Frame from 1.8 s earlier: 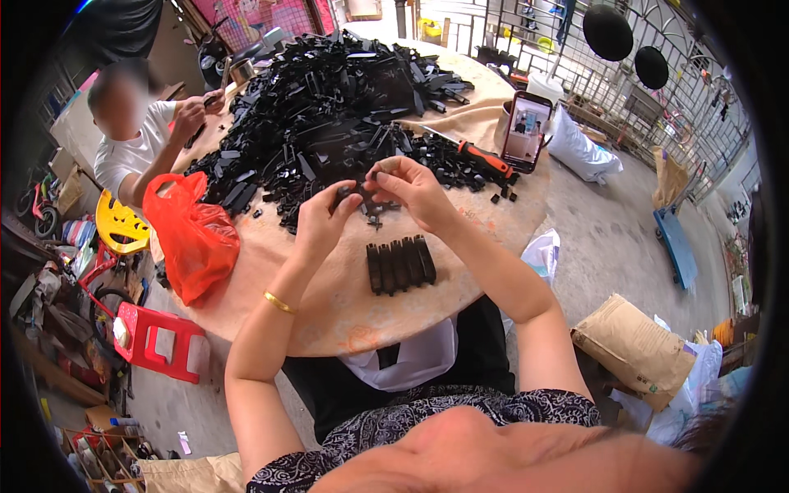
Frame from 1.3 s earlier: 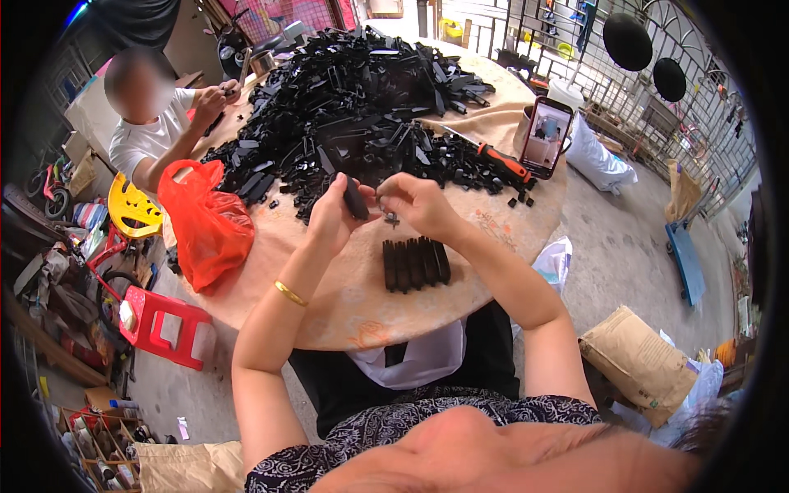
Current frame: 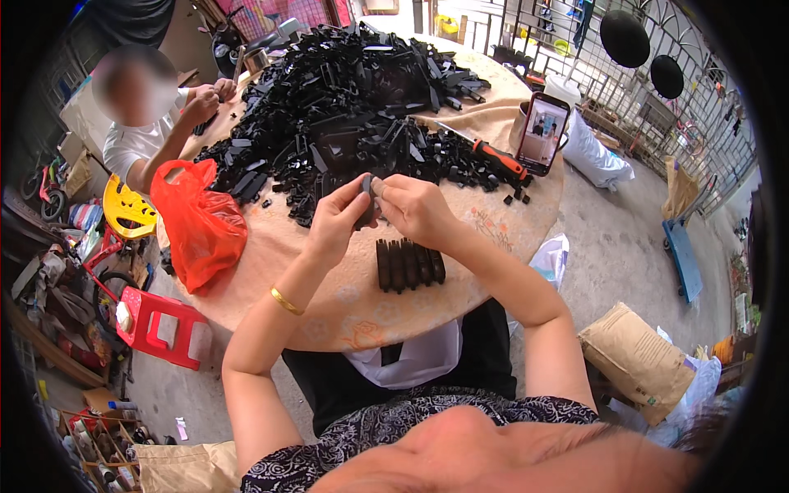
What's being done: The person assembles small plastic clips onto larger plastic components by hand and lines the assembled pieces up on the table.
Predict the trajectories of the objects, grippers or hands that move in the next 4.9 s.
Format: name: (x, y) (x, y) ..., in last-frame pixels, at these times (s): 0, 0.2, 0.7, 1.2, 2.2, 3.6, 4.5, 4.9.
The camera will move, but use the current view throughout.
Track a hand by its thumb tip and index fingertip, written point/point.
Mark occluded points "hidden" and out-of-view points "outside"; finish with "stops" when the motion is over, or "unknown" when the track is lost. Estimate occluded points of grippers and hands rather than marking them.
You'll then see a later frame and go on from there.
black plastic component: (366, 201) (381, 195) (375, 201) (389, 194) (456, 253) (450, 256) stops
black plastic component: hidden hidden hidden hidden hidden (315, 174) (365, 208) (361, 207)
left hand: (366, 193)/(374, 175) (371, 190)/(380, 173) (366, 193)/(375, 177) (368, 189)/(380, 180) (384, 225)/(380, 225) (320, 175)/(312, 171) (355, 179)/(371, 180) (350, 180)/(367, 182)
right hand: (384, 201)/(376, 185) (387, 196)/(382, 179) (384, 206)/(373, 185) (393, 179)/(391, 161) (449, 234)/(449, 226) (383, 175)/(377, 165) (381, 191)/(375, 178) (371, 205)/(368, 193)

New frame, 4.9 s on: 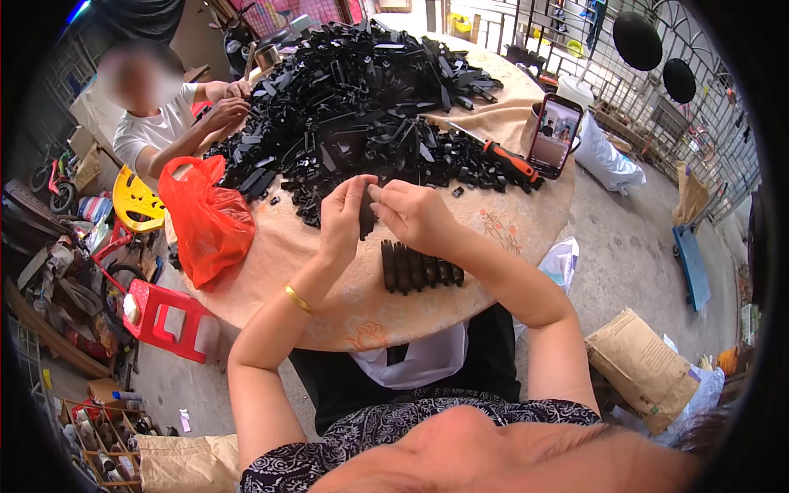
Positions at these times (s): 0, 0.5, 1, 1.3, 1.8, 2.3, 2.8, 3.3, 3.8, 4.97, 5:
black plastic component: (366, 210) (410, 187) (460, 253) (461, 262) stops
black plastic component: hidden hidden hidden hidden (364, 181) (378, 188) (391, 198) (394, 189) (481, 236) (480, 259) (480, 259)
left hand: (359, 179)/(376, 181) (368, 170)/(383, 166) (333, 175)/(341, 139) (326, 163)/(328, 135) (352, 181)/(353, 159) (363, 185)/(369, 176) (380, 193)/(386, 173) (373, 185)/(381, 170) (315, 158)/(308, 145) (352, 180)/(364, 174) (353, 179)/(365, 174)
right hand: (379, 205)/(377, 192) (413, 196)/(409, 167) (466, 235)/(458, 220) (460, 192)/(457, 190) (395, 166)/(390, 159) (395, 175)/(392, 169) (397, 180)/(398, 171) (385, 205)/(385, 175) (490, 242)/(488, 220) (402, 163)/(391, 155) (394, 168)/(384, 158)

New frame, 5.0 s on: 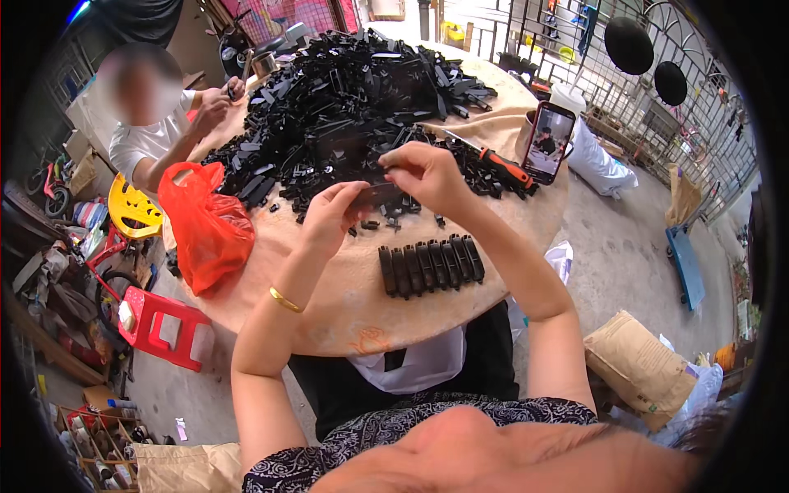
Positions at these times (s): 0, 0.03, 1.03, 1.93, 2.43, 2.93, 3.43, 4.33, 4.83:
black plastic component: (377, 195) (376, 194) (386, 208) (483, 210) (494, 257) stops
black plastic component: hidden hidden hidden hidden hidden (344, 188) (387, 185) (386, 195) (388, 195)
left hand: (353, 188)/(364, 181) (353, 187)/(365, 182) (375, 193)/(381, 176) (374, 190)/(373, 173) (380, 148)/(372, 141) (357, 186)/(357, 177) (376, 193)/(378, 178) (372, 182)/(382, 175) (378, 188)/(391, 174)
right hand: (402, 170)/(391, 162) (394, 175)/(385, 166) (392, 196)/(392, 188) (481, 213)/(477, 187) (480, 247)/(480, 236) (482, 191)/(482, 190) (411, 165)/(401, 155) (406, 183)/(392, 167) (408, 184)/(406, 173)

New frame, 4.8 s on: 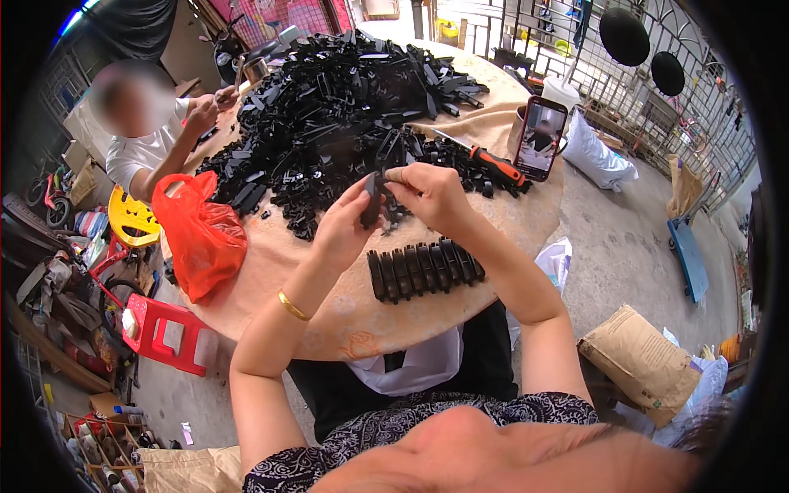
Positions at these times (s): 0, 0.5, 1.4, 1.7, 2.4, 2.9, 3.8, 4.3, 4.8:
black plastic component: (371, 200) (381, 204) (495, 251) (488, 257) stops
black plastic component: hidden hidden hidden hidden (367, 205) (380, 195) (391, 212) (391, 217) (495, 211)
left hand: (365, 192)/(378, 177) (375, 199)/(379, 173) (350, 149)/(349, 129) (348, 147)/(347, 136) (362, 189)/(377, 181) (374, 194)/(383, 180) (391, 207)/(400, 191) (391, 210)/(403, 200) (397, 207)/(395, 190)
right hand: (393, 187)/(392, 176) (394, 197)/(387, 181) (487, 233)/(486, 223) (479, 215)/(481, 209) (425, 167)/(417, 160) (406, 186)/(399, 175) (406, 206)/(397, 186) (404, 220)/(397, 197) (493, 227)/(495, 190)

